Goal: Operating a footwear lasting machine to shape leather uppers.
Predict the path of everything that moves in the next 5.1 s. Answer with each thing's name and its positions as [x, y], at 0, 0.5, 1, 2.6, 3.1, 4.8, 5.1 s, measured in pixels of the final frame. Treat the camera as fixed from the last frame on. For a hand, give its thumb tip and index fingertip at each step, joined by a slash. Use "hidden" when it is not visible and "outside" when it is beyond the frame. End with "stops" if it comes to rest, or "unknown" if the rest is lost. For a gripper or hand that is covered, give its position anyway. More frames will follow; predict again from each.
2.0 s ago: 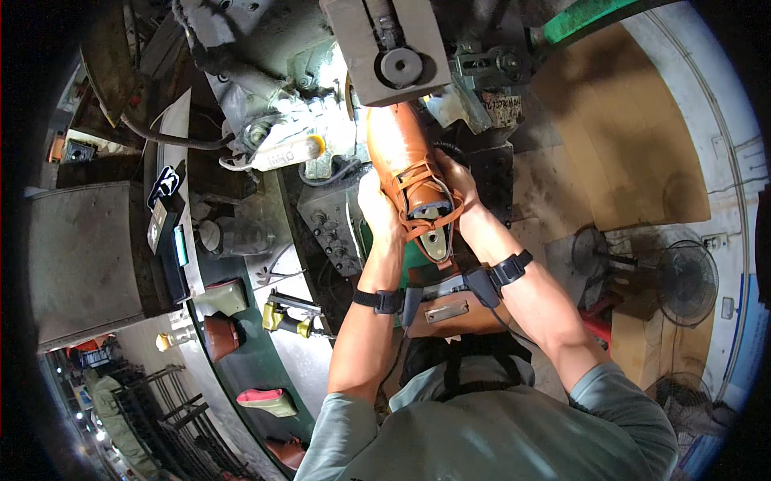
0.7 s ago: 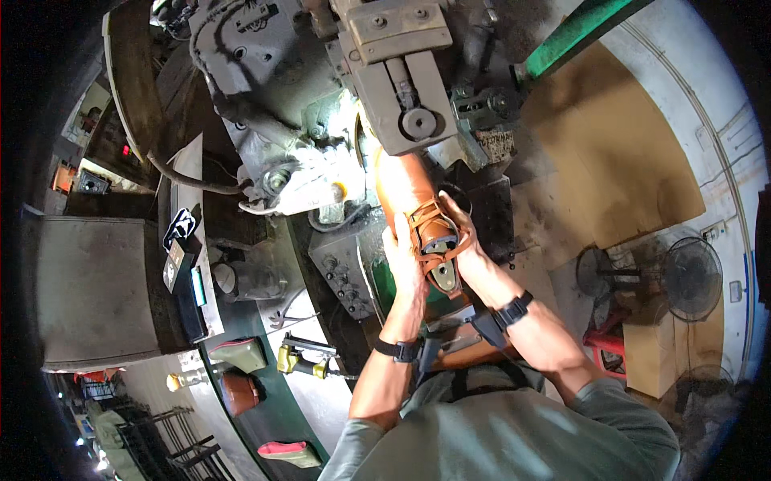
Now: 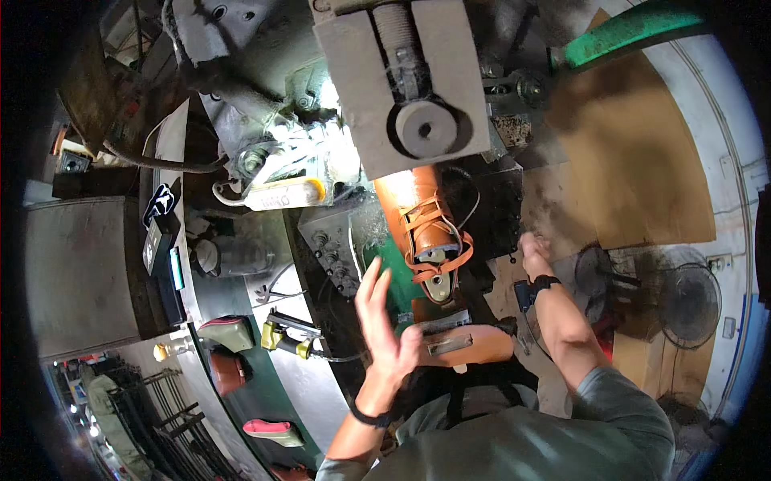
brown leather boot on a last: [422, 222] [422, 222] [431, 212] [399, 253] [344, 374] outside outside
brown leather boot upper: [292, 474] [292, 474] outside outside [214, 437] [420, 356] [440, 343]
green shoe last with pink insole: [273, 433] [273, 433] [273, 433] [302, 396] [277, 406] hidden [400, 375]
left hand: [418, 321]/[382, 271] [362, 433]/[341, 433] [326, 455]/[301, 462] [300, 411]/[298, 406] [283, 393]/[254, 381] [349, 354]/[371, 338] [374, 352]/[392, 338]
right hand: [516, 236]/[524, 236] [502, 236]/[500, 241] [438, 227]/[476, 179] [421, 241]/[466, 197] [401, 350]/[372, 372] [482, 294]/[474, 265] [493, 253]/[481, 250]

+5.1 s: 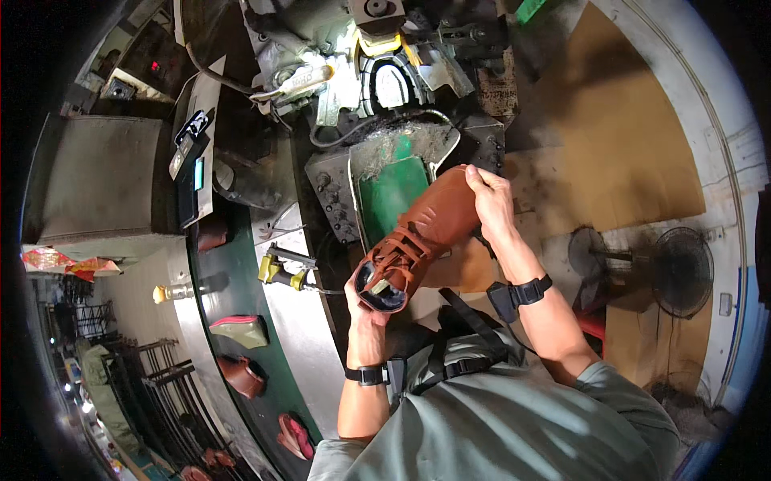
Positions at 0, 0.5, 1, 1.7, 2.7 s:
brown leather boot upper: [419, 237] [426, 219] [402, 135] [398, 125] [406, 137]
green shoe last with pink insole: [384, 290] [409, 298] [411, 203] [408, 177] [421, 198]
left hand: [361, 263]/[379, 251] [383, 230]/[404, 234] [369, 125]/[391, 121] [375, 105]/[391, 100] [376, 134]/[384, 142]
right hand: [469, 168]/[460, 171] [444, 124]/[438, 138] [438, 111]/[428, 121] [431, 94]/[419, 104] [438, 116]/[430, 128]

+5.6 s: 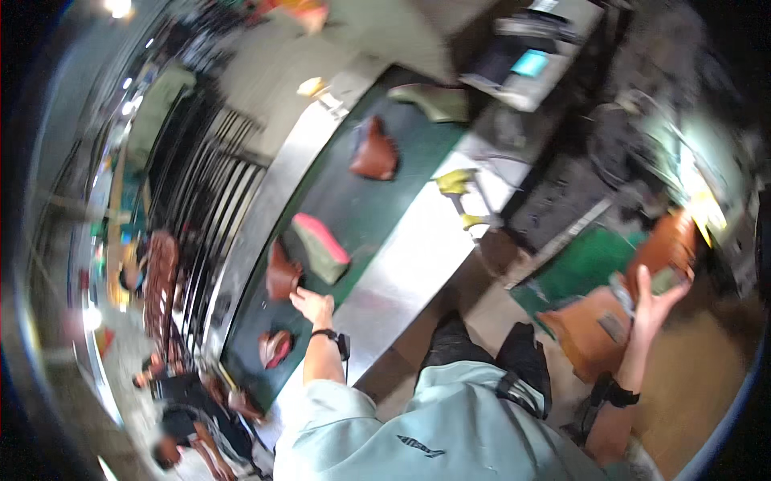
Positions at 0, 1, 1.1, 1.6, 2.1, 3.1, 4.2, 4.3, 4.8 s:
brown leather boot upper: [663, 253] [646, 230] [652, 231] [717, 286] [501, 292] [275, 292] hidden hidden hidden
green shoe last with pink insole: [665, 280] [661, 274] [656, 265] [650, 266] [521, 288] hidden hidden hidden hidden
brown leather boot upper: [283, 272] [276, 265] [310, 260] [405, 244] [372, 220] [409, 228] [613, 298] [616, 298] [646, 224]
green shoe last with pink insole: [320, 248] [331, 257] [353, 233] [361, 249] [373, 274] [473, 276] [611, 354] [620, 354] [648, 272]
left hand: [318, 301]/[292, 295] [343, 252]/[329, 259] [365, 257]/[354, 254] [392, 281]/[398, 271] [455, 228]/[492, 228] [349, 208]/[368, 203] [601, 263]/[603, 269] [618, 258]/[620, 263] [645, 187]/[647, 198]
right hand: [645, 265]/[682, 261] [650, 261]/[688, 284] [646, 259]/[685, 280] [635, 254]/[678, 264] [546, 316]/[529, 301] [500, 278]/[508, 270] [669, 252]/[657, 273] [669, 240]/[658, 261] [674, 228]/[657, 222]

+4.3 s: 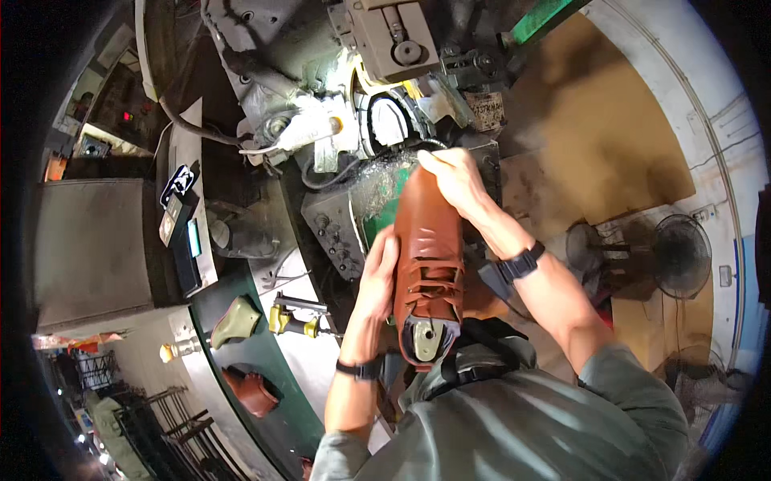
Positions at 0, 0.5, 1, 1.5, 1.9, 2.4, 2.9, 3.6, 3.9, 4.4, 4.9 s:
brown leather boot upper: [428, 259] [401, 166] [403, 159] [413, 162] [407, 167] [404, 164] [405, 164] [403, 173] [404, 168] [409, 168] [411, 177]
green shoe last with pink insole: [426, 338] [418, 220] [424, 205] [439, 217] [433, 224] [431, 224] [429, 223] [428, 228] [430, 227] [433, 228] [436, 229]
left hand: [391, 237]/[407, 228] [367, 147]/[384, 146] [360, 138]/[391, 131] [380, 161]/[393, 162] [368, 166]/[380, 171] [372, 165]/[382, 173] [371, 167]/[381, 172] [369, 168]/[378, 174] [374, 167]/[383, 174] [384, 193]/[401, 188] [378, 199]/[381, 193]
right hand: [422, 154]/[437, 177] [428, 130]/[416, 143] [425, 120]/[410, 131] [435, 147]/[429, 150] [431, 150]/[424, 158] [434, 148]/[423, 155] [434, 144]/[422, 152] [435, 148]/[423, 153] [436, 146]/[420, 150] [448, 167]/[425, 171] [455, 170]/[439, 168]

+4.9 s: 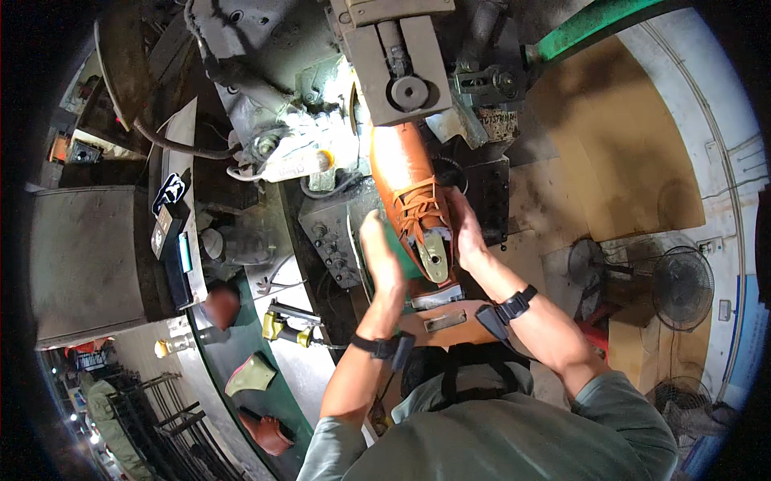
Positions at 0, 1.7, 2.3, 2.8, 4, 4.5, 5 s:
brown leather boot upper: [411, 198] [399, 219] [404, 219] [401, 210] [301, 451] [309, 471] [309, 471]
green shoe last with pink insole: [434, 255] [429, 230] [436, 235] [429, 238] [313, 453] [319, 471] [319, 471]
brown leather boot upper: [267, 433] [273, 465] [256, 435] [312, 417] [264, 390] [265, 383] [391, 354]
green shoe last with pink insole: [251, 375] [251, 375] [239, 407] [294, 398] [300, 412] [306, 406] [331, 405]
left hand: [375, 221]/[379, 213] [299, 461]/[295, 456] [250, 382]/[259, 385] [312, 396]/[305, 388] [282, 439]/[281, 432] [278, 378]/[271, 375] [322, 368]/[338, 349]
right hand: [458, 194]/[441, 189] [421, 228]/[473, 178] [425, 227]/[477, 190] [415, 231]/[462, 193] [338, 359]/[344, 340] [333, 361]/[338, 352] [435, 322]/[426, 301]

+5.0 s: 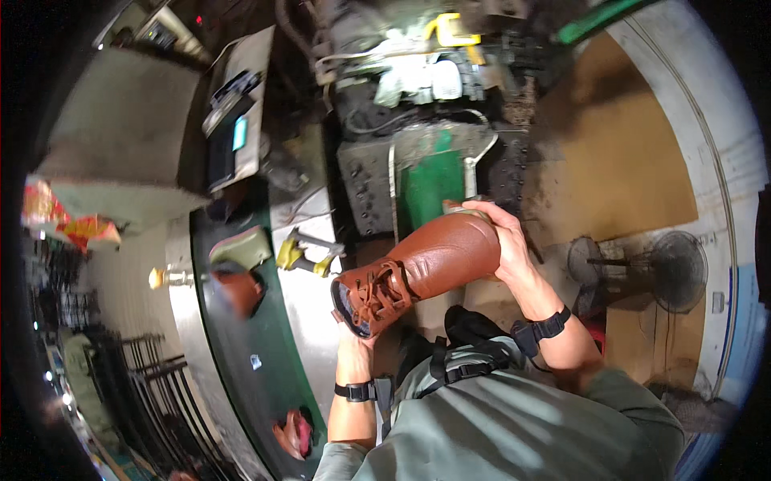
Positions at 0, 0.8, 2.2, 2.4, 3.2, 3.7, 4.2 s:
brown leather boot upper: [422, 265] [464, 218] [456, 124] [432, 128] [456, 126] [462, 120] [454, 123]
green shoe last with pink insole: [352, 316] [454, 266] [471, 162] [449, 170] [470, 172] [478, 163] [471, 167]
left hand: [337, 297]/[357, 277] [411, 252]/[430, 246] [421, 117]/[439, 120] [392, 127]/[404, 126] [418, 123]/[429, 122] [428, 132]/[448, 137] [406, 153]/[405, 151]
right hand: [474, 219]/[465, 206] [491, 146]/[498, 168] [481, 116]/[467, 123] [457, 117]/[444, 124] [479, 121]/[464, 123] [488, 130]/[462, 130] [489, 136]/[475, 134]

